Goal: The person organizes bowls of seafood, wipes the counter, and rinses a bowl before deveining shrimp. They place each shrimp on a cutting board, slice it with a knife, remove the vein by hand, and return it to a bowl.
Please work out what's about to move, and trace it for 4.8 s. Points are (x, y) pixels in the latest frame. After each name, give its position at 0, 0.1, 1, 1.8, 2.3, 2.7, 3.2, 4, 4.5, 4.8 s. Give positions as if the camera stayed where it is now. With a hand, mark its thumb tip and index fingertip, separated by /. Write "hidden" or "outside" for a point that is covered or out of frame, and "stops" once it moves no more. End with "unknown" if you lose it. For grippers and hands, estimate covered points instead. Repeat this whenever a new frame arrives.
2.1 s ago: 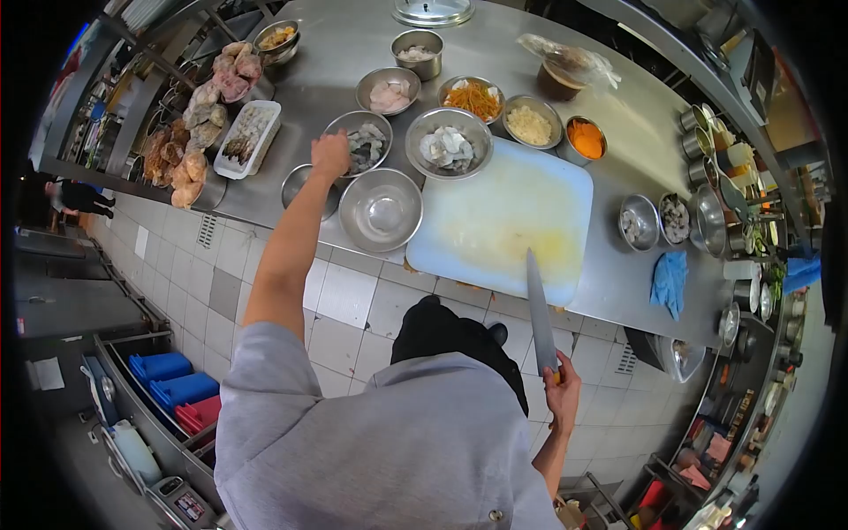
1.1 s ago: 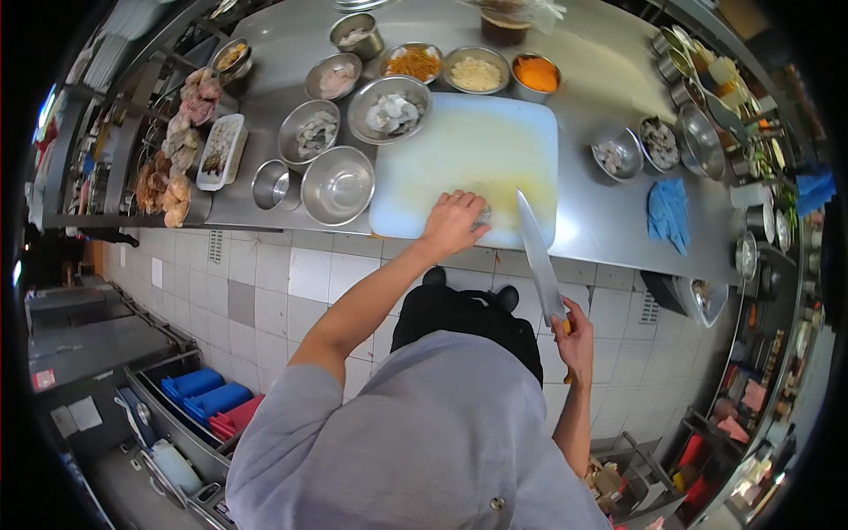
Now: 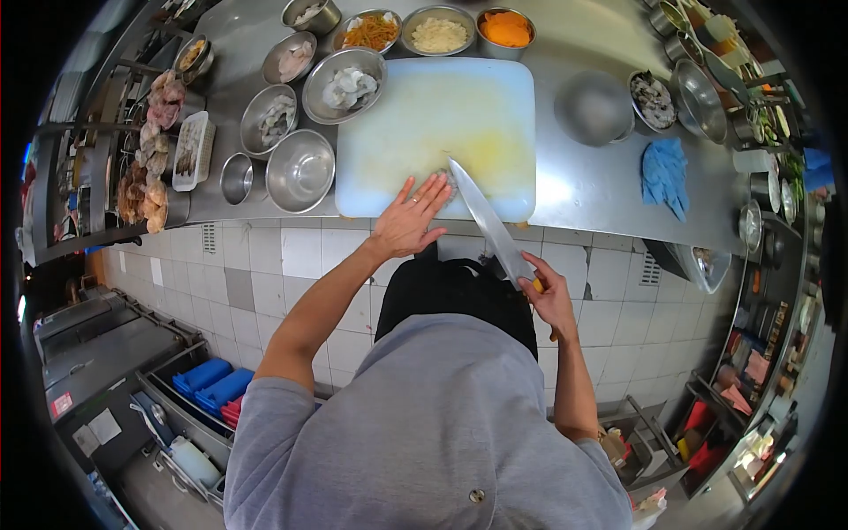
chef's knife with yellow handle: (494, 229) (492, 224) (503, 255) (497, 262) (502, 269) (507, 269) (516, 266) (520, 250) (524, 229) (518, 229)
left hand: (444, 229)/(447, 186) (444, 229)/(447, 186) (447, 223)/(445, 184) (436, 200)/(430, 183) (437, 205)/(445, 196) (455, 213)/(454, 203) (454, 205)/(453, 200) (397, 195)/(402, 198) (403, 189)/(411, 191) (300, 173)/(299, 165)
right hand: (521, 283)/(523, 255) (519, 277)/(520, 249) (533, 304)/(533, 277) (524, 321)/(529, 291) (529, 325)/(532, 298) (530, 328)/(536, 300) (540, 321)/(545, 294) (556, 300)/(555, 274) (552, 284)/(554, 255) (546, 286)/(549, 257)

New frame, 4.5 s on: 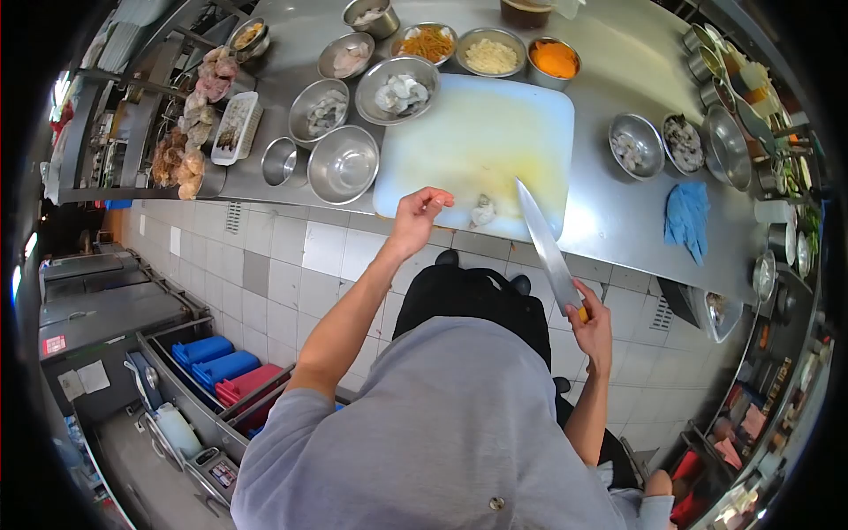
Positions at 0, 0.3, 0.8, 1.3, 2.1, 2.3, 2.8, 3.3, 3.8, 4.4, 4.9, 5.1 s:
chef's knife with yellow handle: (550, 252) (544, 251) (547, 254) (543, 253) (536, 249) (538, 248) (543, 254) (548, 268) (531, 268) (523, 236) (528, 283) (525, 295)
peeled raw shrimp: (482, 211) (482, 211) (482, 211) (439, 152) hidden hidden hidden hidden hidden hidden hidden hidden
peeled raw shrimp: hidden hidden hidden hidden hidden (307, 111) (478, 175) (500, 214) stops
left hand: (443, 196)/(449, 200) (343, 167)/(343, 159) (403, 170)/(398, 170) (449, 157)/(444, 144) (312, 96)/(314, 97) (307, 92)/(311, 96) (464, 171)/(469, 171) (501, 227)/(494, 219) (481, 253)/(501, 217) (483, 257)/(499, 216) (484, 261)/(498, 215) (495, 243)/(499, 211)
right hand: (569, 308)/(575, 280) (563, 309)/(569, 281) (563, 312)/(571, 286) (554, 310)/(565, 284) (539, 308)/(552, 285) (541, 307)/(555, 283) (551, 311)/(562, 288) (554, 325)/(564, 302) (544, 322)/(552, 298) (541, 292)/(546, 265) (544, 333)/(550, 308) (543, 350)/(550, 326)

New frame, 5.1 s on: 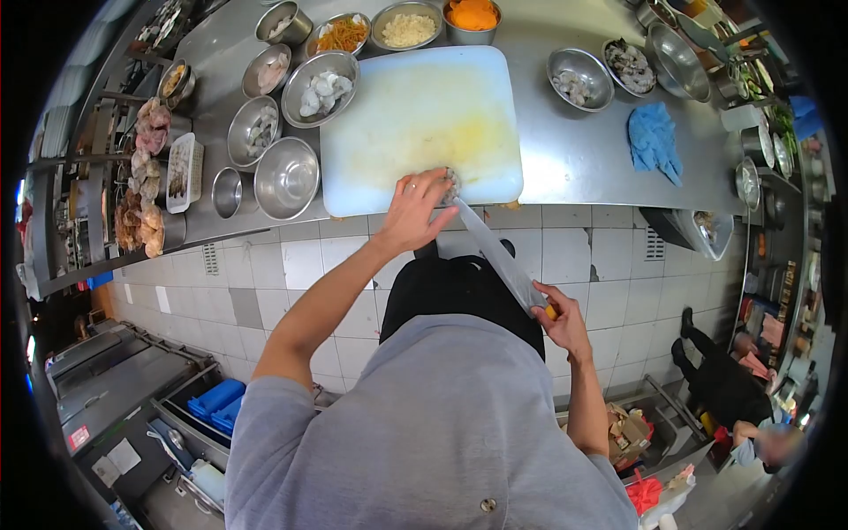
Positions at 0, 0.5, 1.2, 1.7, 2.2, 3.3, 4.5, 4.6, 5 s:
chef's knife with yellow handle: (501, 258) (523, 244) (495, 231) (517, 227) (523, 233) (500, 252) (526, 228) stops
left hand: (453, 213)/(449, 179) (453, 208)/(458, 198) (420, 205)/(414, 202) (304, 170)/(299, 171) (305, 163)/(304, 160) (430, 188)/(428, 185) (283, 181)/(278, 169) (304, 171)/(301, 159) (439, 187)/(432, 178)
right hand: (534, 311)/(535, 284) (549, 302)/(553, 274) (538, 283)/(534, 254) (547, 283)/(549, 255) (547, 290)/(552, 262) (536, 304)/(535, 276) (547, 292)/(553, 263) stops

